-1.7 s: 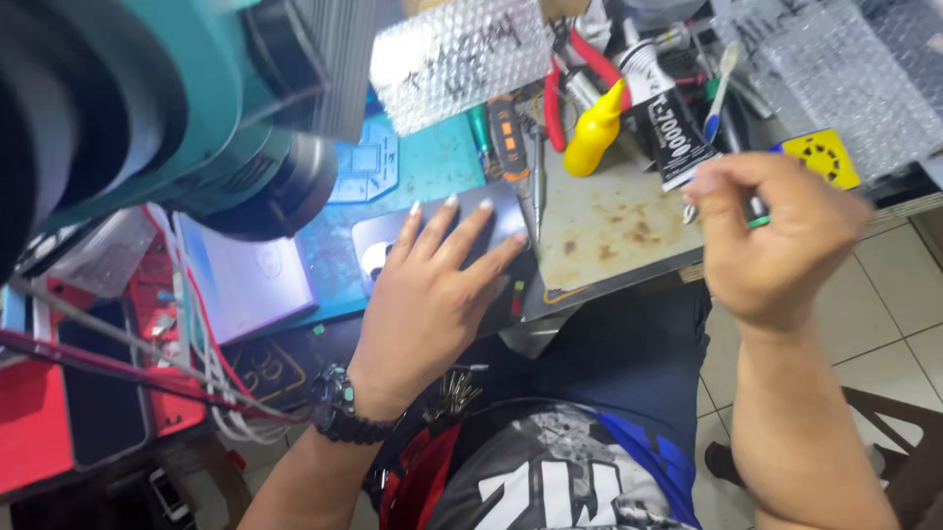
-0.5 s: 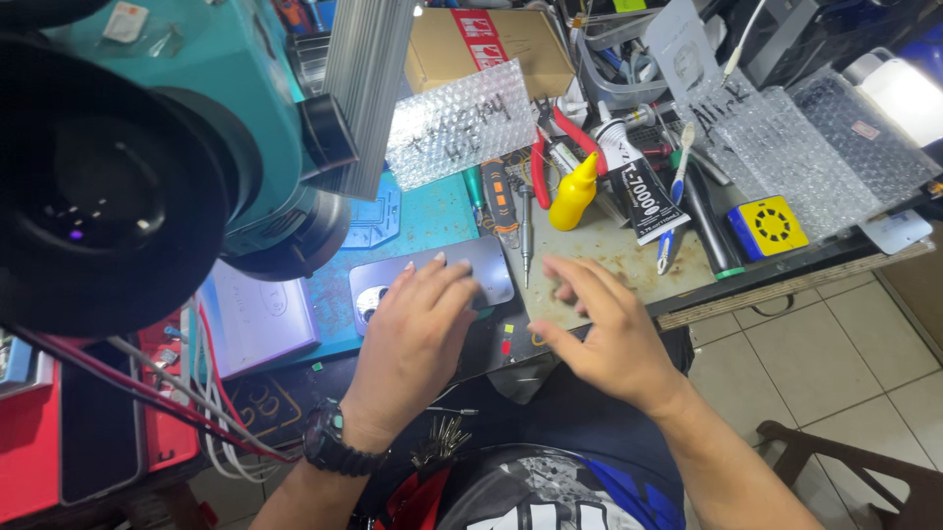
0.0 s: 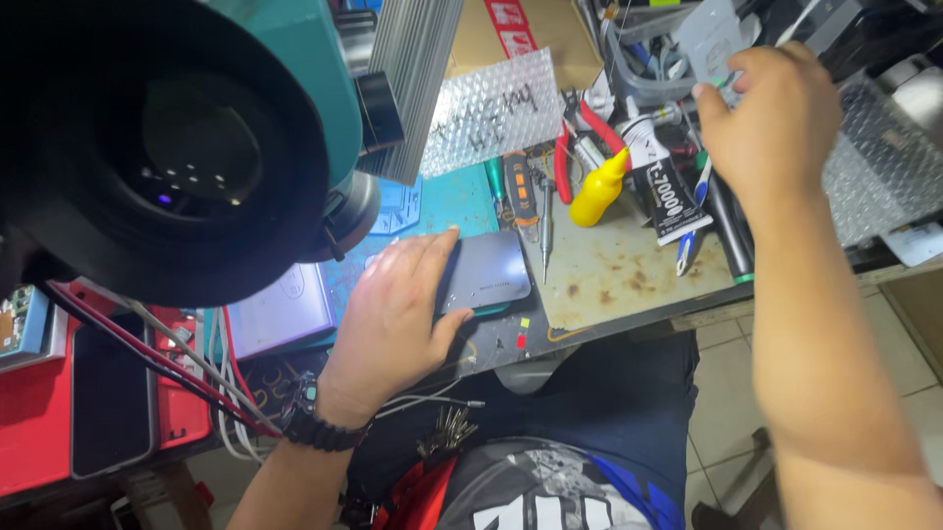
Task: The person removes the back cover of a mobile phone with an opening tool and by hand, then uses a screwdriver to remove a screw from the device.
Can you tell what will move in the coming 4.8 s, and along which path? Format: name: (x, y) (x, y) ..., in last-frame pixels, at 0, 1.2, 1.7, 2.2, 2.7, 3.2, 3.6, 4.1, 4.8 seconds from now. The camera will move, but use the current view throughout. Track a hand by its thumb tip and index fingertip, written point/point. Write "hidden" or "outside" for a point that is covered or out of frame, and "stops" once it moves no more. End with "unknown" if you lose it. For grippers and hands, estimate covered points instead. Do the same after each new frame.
dark blue smartphone: (446, 278) (431, 296) (434, 313) (432, 314) (437, 321) (442, 327) (446, 333) (457, 324) (452, 327)
white printed screen protector card: (713, 44) (576, 260) (597, 238) hidden hidden hidden (460, 313) (451, 309) (472, 316)
left hand: (468, 314)/(449, 230) (450, 339)/(442, 257) (448, 352)/(450, 292) (451, 356)/(453, 296) (449, 362)/(443, 325) (451, 371)/(437, 325) (455, 375)/(451, 326) (457, 370)/(461, 312) (459, 367)/(448, 303)
right hand: (701, 110)/(729, 86) (604, 274)/(626, 260) (583, 282)/(585, 261) (555, 238)/(553, 219) (553, 233)/(554, 211) (531, 288)/(527, 269) (521, 302)/(513, 281) (523, 293)/(511, 273) (536, 299)/(520, 278)

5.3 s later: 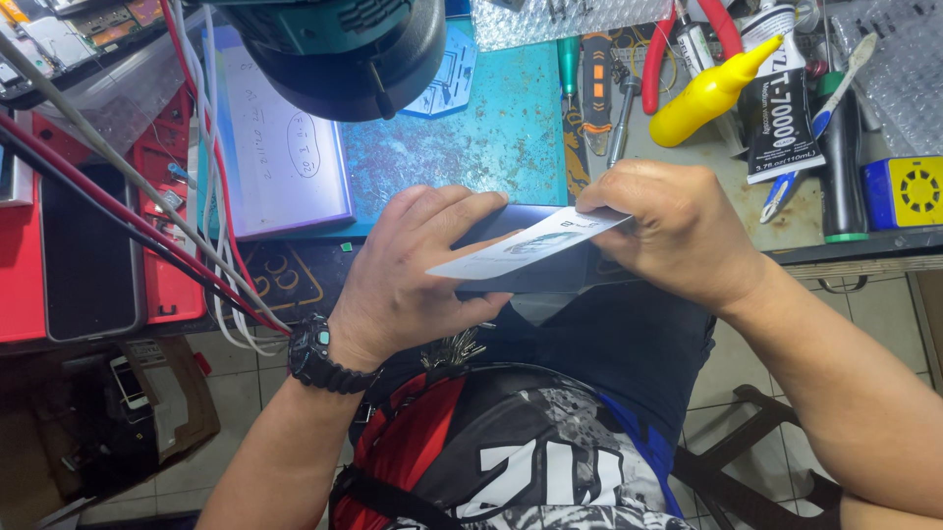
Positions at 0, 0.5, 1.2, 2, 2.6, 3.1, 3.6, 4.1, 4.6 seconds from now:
dark blue smartphone: (498, 250) (493, 245) (497, 247) (495, 241) (503, 242) (501, 243) (495, 243) (489, 197) (491, 192)
white printed screen protector card: (530, 243) (522, 222) (526, 236) (637, 129) (608, 391) (607, 392) (627, 310) (633, 154) (615, 159)
left hand: (499, 295)/(511, 225) (495, 296)/(524, 232) (497, 296)/(526, 234) (501, 297)/(519, 234) (504, 295)/(525, 231) (505, 294)/(523, 233) (504, 292)/(523, 228) (555, 268)/(579, 208) (552, 254)/(567, 215)
right hand: (587, 230)/(589, 204) (588, 220)/(585, 196) (588, 220)/(585, 199) (614, 214)/(615, 200) (591, 313)/(595, 284) (591, 312)/(597, 283) (617, 259)/(650, 211) (644, 224)/(690, 146) (682, 134)/(757, 72)

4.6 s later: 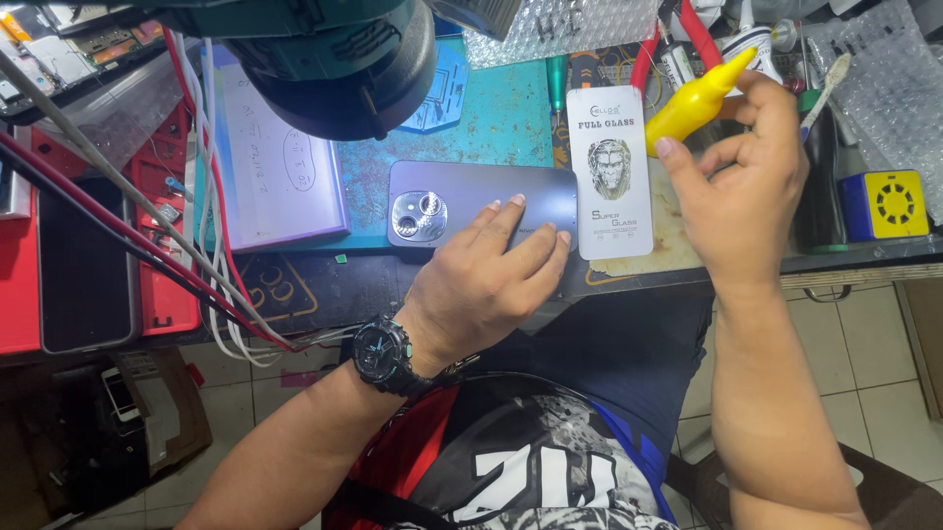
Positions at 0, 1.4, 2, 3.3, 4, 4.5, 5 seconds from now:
dark blue smartphone: (483, 206) (553, 267) (556, 281) (540, 282) (532, 283) (534, 311) (489, 227)
left hand: (544, 266)/(558, 228) (506, 373)/(508, 335) (500, 366)/(501, 363) (489, 360)/(498, 358) (509, 372)/(495, 362) (535, 342)/(565, 259) (517, 292)/(513, 172)
right hand: (669, 148)/(738, 89) (544, 346)/(556, 313) (538, 361)/(557, 333) (534, 359)/(550, 335) (557, 353)/(561, 321) (628, 289)/(602, 272) (671, 100)/(719, 73)

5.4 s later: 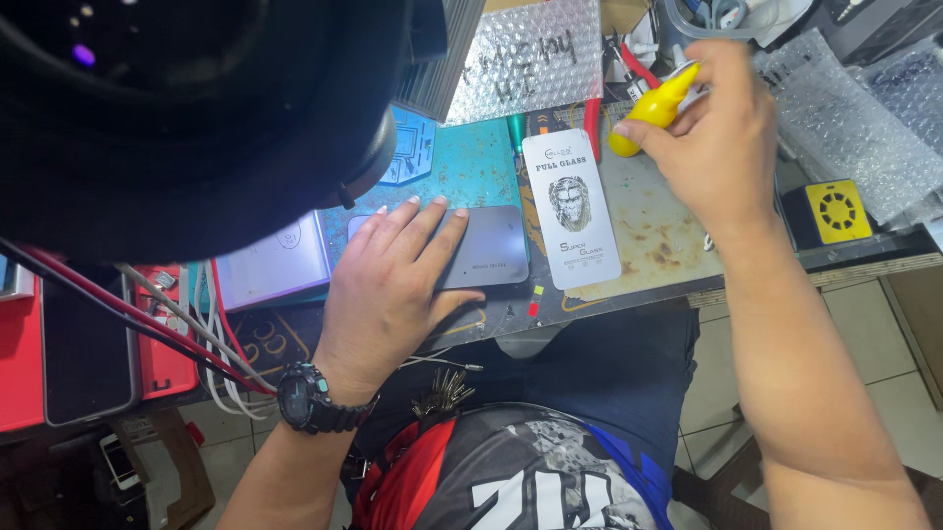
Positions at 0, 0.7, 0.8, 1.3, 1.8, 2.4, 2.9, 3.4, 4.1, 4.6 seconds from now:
left hand: (479, 301)/(460, 213) (473, 290)/(456, 224) (471, 289)/(453, 223) (470, 289)/(451, 224) (469, 290)/(449, 227) (483, 313)/(445, 234) (488, 313)/(445, 214) (480, 324)/(437, 227) (474, 326)/(431, 235) (474, 324)/(434, 237)
right hand: (631, 122)/(693, 67) (542, 108)/(573, 101) (541, 98)/(572, 82) (597, 83)/(615, 82) (675, 65)/(676, 63) (583, 204)/(584, 204) (546, 210)/(556, 198) (522, 224)/(535, 216) (522, 226)/(543, 225) (516, 230)/(545, 230)

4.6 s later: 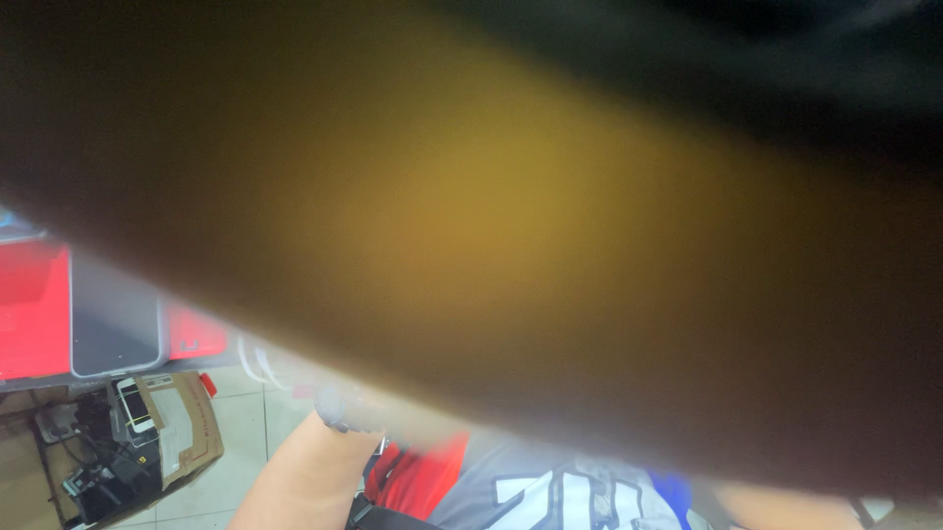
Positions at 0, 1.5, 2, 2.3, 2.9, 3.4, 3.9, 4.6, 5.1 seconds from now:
gray and orange opener tool: hidden (611, 146) (602, 139) (614, 142) (604, 141) (607, 149) (613, 150) (637, 158) (639, 160)
left hand: (528, 317)/(495, 221) (541, 312)/(511, 204) (541, 315)/(512, 206) (540, 316)/(506, 198) (538, 320)/(512, 196) (528, 319)/(537, 220) stops
right hand: (576, 220)/(606, 222) (577, 206)/(591, 194) (569, 209)/(564, 184) (573, 210)/(568, 189) (571, 214)/(563, 200) (569, 216)/(567, 201) (576, 209)/(576, 201) (588, 210)/(587, 200) (589, 216)/(587, 207)

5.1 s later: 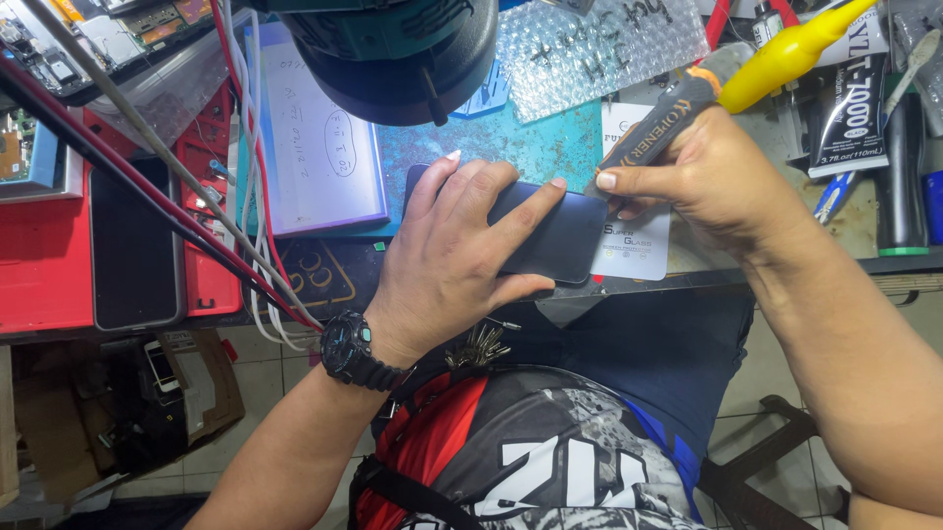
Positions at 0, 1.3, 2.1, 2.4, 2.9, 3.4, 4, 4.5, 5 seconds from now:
dark blue smartphone: (505, 224) (506, 196) (507, 155) (510, 156) (509, 157) stops
gray and orange opener tool: (662, 124) (669, 101) (687, 70) (694, 62) (719, 91) (727, 116) (718, 146) (742, 158) (741, 126)
left hand: (548, 293)/(558, 185) (542, 239)/(569, 176) (565, 177)/(590, 138) (570, 171)/(602, 135) (565, 164)/(606, 119) (569, 167)/(602, 131) (567, 169)/(596, 140) (566, 168)/(605, 128) (579, 165)/(607, 134)
right hand: (607, 182)/(605, 173) (607, 180)/(608, 165) (624, 116)/(619, 108) (623, 111)/(613, 105) (629, 114)/(619, 111) (642, 131)/(636, 124) (657, 146)/(637, 134) (691, 148)/(662, 136) (652, 139)/(642, 131)

